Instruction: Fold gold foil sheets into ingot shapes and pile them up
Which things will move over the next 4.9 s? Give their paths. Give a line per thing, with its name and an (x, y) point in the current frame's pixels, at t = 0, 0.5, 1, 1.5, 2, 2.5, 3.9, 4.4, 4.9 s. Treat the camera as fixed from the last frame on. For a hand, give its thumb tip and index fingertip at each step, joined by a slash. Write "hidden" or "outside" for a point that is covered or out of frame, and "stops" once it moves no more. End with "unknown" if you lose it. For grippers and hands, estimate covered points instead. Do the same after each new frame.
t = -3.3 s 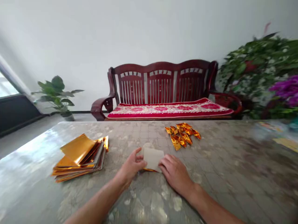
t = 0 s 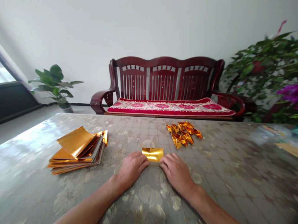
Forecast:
left hand: (149, 160)/(146, 165) (148, 160)/(145, 164) (147, 158)/(144, 161) (147, 159)/(145, 159) (147, 159)/(146, 158) (146, 171)/(150, 170) (141, 160)/(149, 157) (142, 160)/(148, 158) (141, 161)/(146, 160)
right hand: (162, 164)/(162, 166) (161, 161)/(162, 164) (161, 160)/(162, 163) (162, 160)/(162, 162) (162, 160)/(162, 159) (156, 168)/(153, 166) (160, 167)/(151, 168) (159, 164)/(150, 163) (157, 166)/(147, 164)

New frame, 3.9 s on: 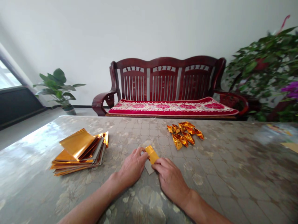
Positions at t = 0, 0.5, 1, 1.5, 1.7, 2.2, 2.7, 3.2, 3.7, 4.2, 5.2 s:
left hand: (142, 161)/(150, 159) (142, 161)/(149, 160) (141, 162)/(147, 161) (141, 163)/(147, 164) (142, 165)/(149, 165) (148, 170)/(152, 168) (149, 171)/(153, 169) (152, 166)/(155, 163) (149, 159)/(153, 153) (153, 166)/(152, 162) (154, 154)/(151, 153)
right hand: (160, 168)/(151, 169) (159, 165)/(151, 165) (158, 167)/(148, 165) (156, 169)/(149, 169) (158, 168)/(149, 170) (164, 159)/(162, 152) (161, 160)/(155, 154) (161, 159)/(157, 150) (160, 166)/(157, 166) (160, 164)/(158, 166) (159, 163)/(154, 159)

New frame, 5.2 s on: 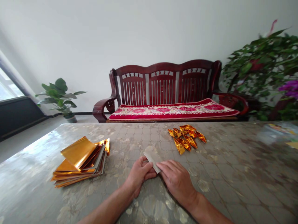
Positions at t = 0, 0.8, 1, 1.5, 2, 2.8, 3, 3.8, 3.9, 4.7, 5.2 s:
gold foil sheet with pale paper backing: (152, 163) (158, 163) (157, 169) (158, 159) (156, 164) (158, 165) (155, 167) (160, 173) (158, 174) (152, 163) (166, 157)
left hand: (157, 161)/(153, 159) (147, 163)/(149, 161) (147, 161)/(148, 163) (146, 162)/(149, 164) (147, 165)/(148, 167) (142, 158)/(146, 154) (147, 163)/(147, 153) (155, 179)/(160, 169) (157, 176)/(159, 165) (146, 157)/(145, 154) (139, 156)/(136, 152)
right hand: (162, 169)/(156, 165) (169, 165)/(162, 161) (166, 168)/(161, 162) (174, 164)/(164, 159) (170, 174)/(159, 168) (167, 163)/(165, 167) (166, 165)/(163, 167) (170, 156)/(169, 164) (169, 157)/(167, 165) (158, 173)/(156, 156) (176, 158)/(170, 154)

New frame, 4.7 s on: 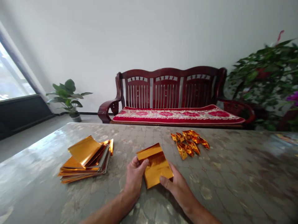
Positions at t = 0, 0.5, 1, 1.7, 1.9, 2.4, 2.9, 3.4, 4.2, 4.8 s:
gold foil sheet with pale paper backing: (155, 166) (168, 161) (158, 167) (158, 166) stops
left hand: (149, 160)/(148, 156) (142, 158)/(139, 154) (148, 175)/(156, 175) (152, 174)/(152, 180) (150, 171)/(148, 179) (149, 171)/(146, 177) (147, 173)/(144, 178) (148, 162)/(147, 152) (148, 170)/(144, 176) (148, 171)/(144, 176)
right hand: (161, 176)/(159, 159) (179, 163)/(172, 159) (168, 176)/(163, 176) (167, 173)/(167, 178) (168, 174)/(168, 178) (167, 173)/(171, 178) (169, 173)/(172, 179) stops

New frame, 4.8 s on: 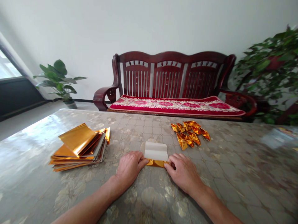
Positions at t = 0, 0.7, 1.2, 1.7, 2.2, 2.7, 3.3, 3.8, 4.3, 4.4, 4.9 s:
gold foil sheet with pale paper backing: (156, 154) (155, 155) (155, 155) (154, 155) (154, 155) (154, 155) (154, 155) (154, 155) (149, 157) (148, 157) (156, 166)
left hand: (146, 160)/(142, 165) (146, 161)/(141, 167) (145, 162)/(140, 167) (145, 163)/(140, 168) (145, 163)/(140, 168) (144, 162)/(142, 160) (150, 174)/(154, 169) (140, 175)/(143, 174) (149, 176)/(150, 180) (149, 176)/(154, 179) (152, 163)/(160, 158)
right hand: (168, 163)/(171, 168) (168, 161)/(171, 167) (168, 163)/(172, 169) (168, 163)/(172, 169) (168, 162)/(172, 169) (169, 163)/(171, 167) (161, 169)/(155, 166) (172, 167)/(166, 169) (166, 163)/(164, 158) (163, 161)/(162, 154) (163, 164)/(160, 152)

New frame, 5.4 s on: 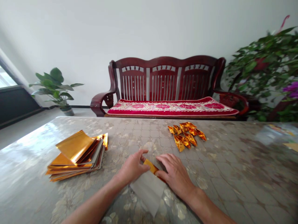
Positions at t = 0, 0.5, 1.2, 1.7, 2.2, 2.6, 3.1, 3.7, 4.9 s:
gold foil sheet with pale paper backing: (149, 184) (156, 153) (154, 156) (155, 156) (154, 156) (155, 156) (155, 156) (154, 155) (153, 154)
left hand: (146, 166)/(148, 152) (147, 162)/(152, 164) (149, 163)/(147, 166) (147, 159)/(145, 164) (147, 160)/(147, 160) (148, 160)/(146, 159) (149, 159)/(149, 161) (148, 172)/(153, 171) (147, 158)/(146, 158)
right hand: (159, 169)/(156, 159) (172, 161)/(164, 160) (162, 164)/(162, 166) (163, 160)/(163, 163) (163, 161)/(163, 164) (163, 161)/(163, 163) (163, 160)/(162, 159) (158, 168)/(155, 166) (166, 168)/(163, 170)

